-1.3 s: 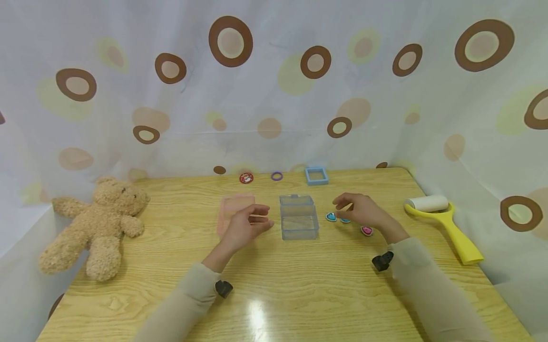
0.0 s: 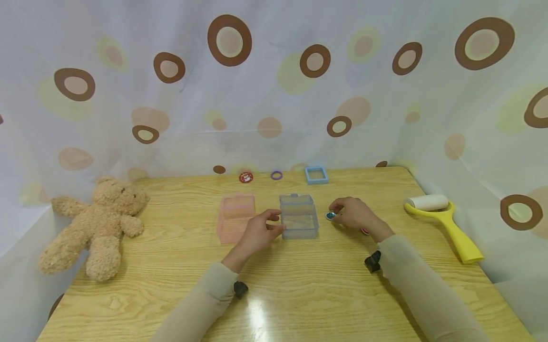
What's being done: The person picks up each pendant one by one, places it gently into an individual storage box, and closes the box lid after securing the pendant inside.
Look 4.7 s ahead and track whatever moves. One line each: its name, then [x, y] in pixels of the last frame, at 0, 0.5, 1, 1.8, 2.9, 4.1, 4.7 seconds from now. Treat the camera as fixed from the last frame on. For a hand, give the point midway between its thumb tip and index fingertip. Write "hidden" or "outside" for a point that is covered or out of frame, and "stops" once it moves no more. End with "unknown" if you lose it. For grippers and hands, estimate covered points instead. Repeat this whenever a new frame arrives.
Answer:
blue gem pendant: [330, 216] [330, 216] [330, 213] [323, 204] [305, 214] [300, 225] [299, 227]
right hand: [334, 213] [334, 215] [333, 212] [327, 206] [310, 213] [306, 220] [308, 216]

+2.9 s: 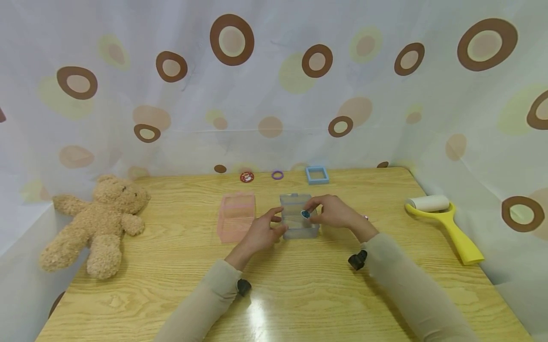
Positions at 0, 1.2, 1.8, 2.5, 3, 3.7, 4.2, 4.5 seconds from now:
blue gem pendant: [306, 214] [301, 225] stops
right hand: [311, 213] [306, 220] [309, 216] [322, 207] [329, 206] [342, 208] [346, 212] [347, 214]

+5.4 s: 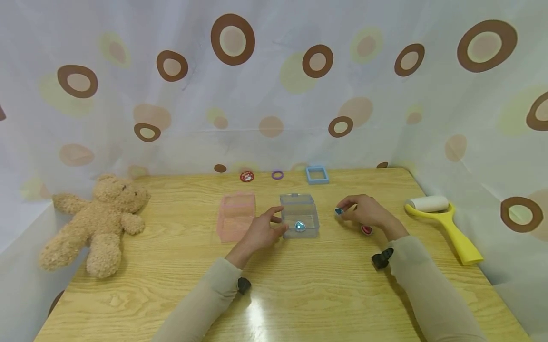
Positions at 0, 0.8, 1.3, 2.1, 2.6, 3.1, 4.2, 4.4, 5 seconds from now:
blue gem pendant: [339, 211] [321, 204] [306, 208] [302, 218] stops
left hand: [291, 214] [291, 214] [291, 214] [291, 214] [291, 214] [288, 216] [235, 201] [227, 202] [228, 210]
right hand: [341, 210] [324, 206] [311, 209] [306, 218] [307, 216] [311, 210] [335, 202] [340, 201] [357, 204]

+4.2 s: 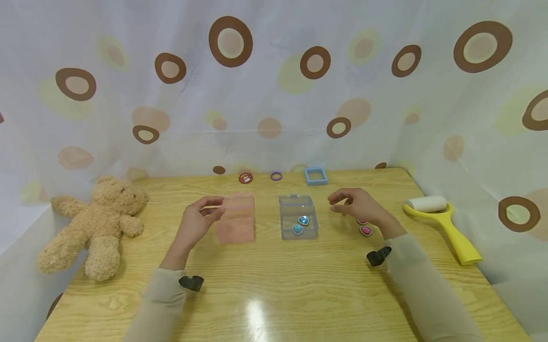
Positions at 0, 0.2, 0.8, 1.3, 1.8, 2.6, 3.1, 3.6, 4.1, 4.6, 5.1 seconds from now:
pink gem pendant: [362, 221] [362, 221] [362, 221] [362, 221] [362, 219] [361, 218] [361, 217] [361, 216] [359, 212] [351, 206] [339, 203]
left hand: [234, 203] [226, 203] [227, 212] [227, 215] [229, 216] stops
right hand: [334, 202] [338, 202] [355, 204] [365, 210] [365, 215] [363, 215] [362, 215] [363, 216] [361, 212] [353, 207] [342, 205]

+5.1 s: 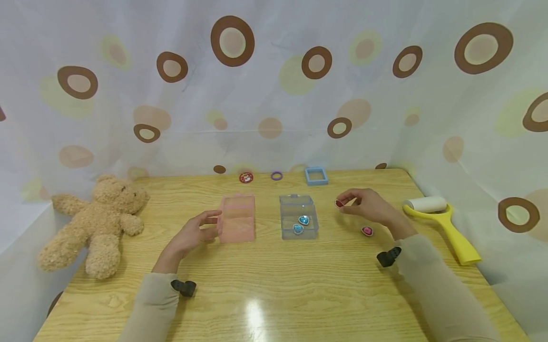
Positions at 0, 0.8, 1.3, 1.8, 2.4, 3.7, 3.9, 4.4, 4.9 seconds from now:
pink gem pendant: [339, 203] [313, 200] [298, 203] [282, 208] [263, 212] [241, 223] [241, 224] [241, 227] [242, 231]
right hand: [342, 205] [317, 202] [303, 204] [287, 208] [269, 211] [249, 223] stops

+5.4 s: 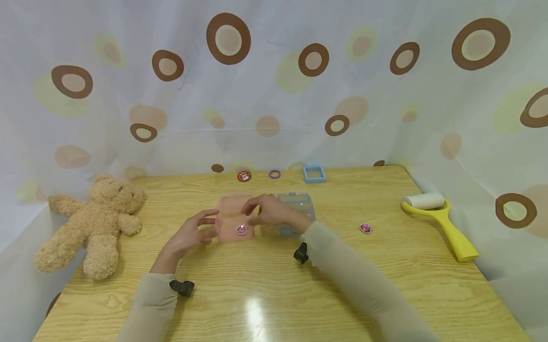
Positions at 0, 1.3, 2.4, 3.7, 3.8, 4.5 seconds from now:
right hand: [253, 216] [297, 203] [339, 205] [365, 221] [366, 222] [367, 226]

